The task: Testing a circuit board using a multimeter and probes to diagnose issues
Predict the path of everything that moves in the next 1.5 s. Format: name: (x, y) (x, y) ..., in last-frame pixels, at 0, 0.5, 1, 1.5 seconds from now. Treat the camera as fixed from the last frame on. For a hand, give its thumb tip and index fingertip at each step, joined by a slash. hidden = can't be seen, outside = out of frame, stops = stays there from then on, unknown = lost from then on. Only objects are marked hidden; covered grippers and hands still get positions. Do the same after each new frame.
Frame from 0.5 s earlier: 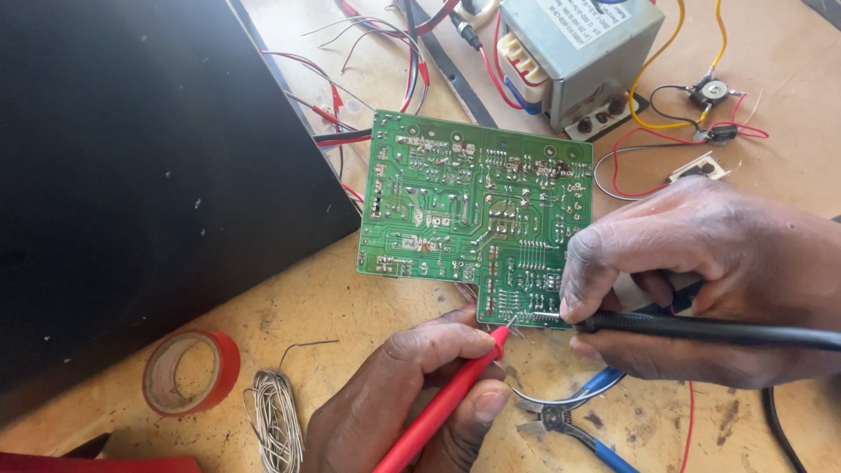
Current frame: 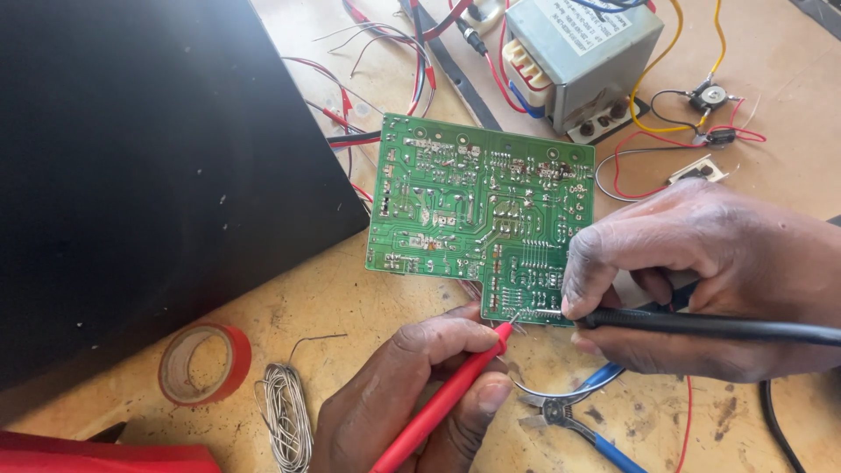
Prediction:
left hand: (498, 376)/(491, 341) (497, 375)/(491, 340) (498, 372)/(507, 350) (495, 374)/(504, 345)

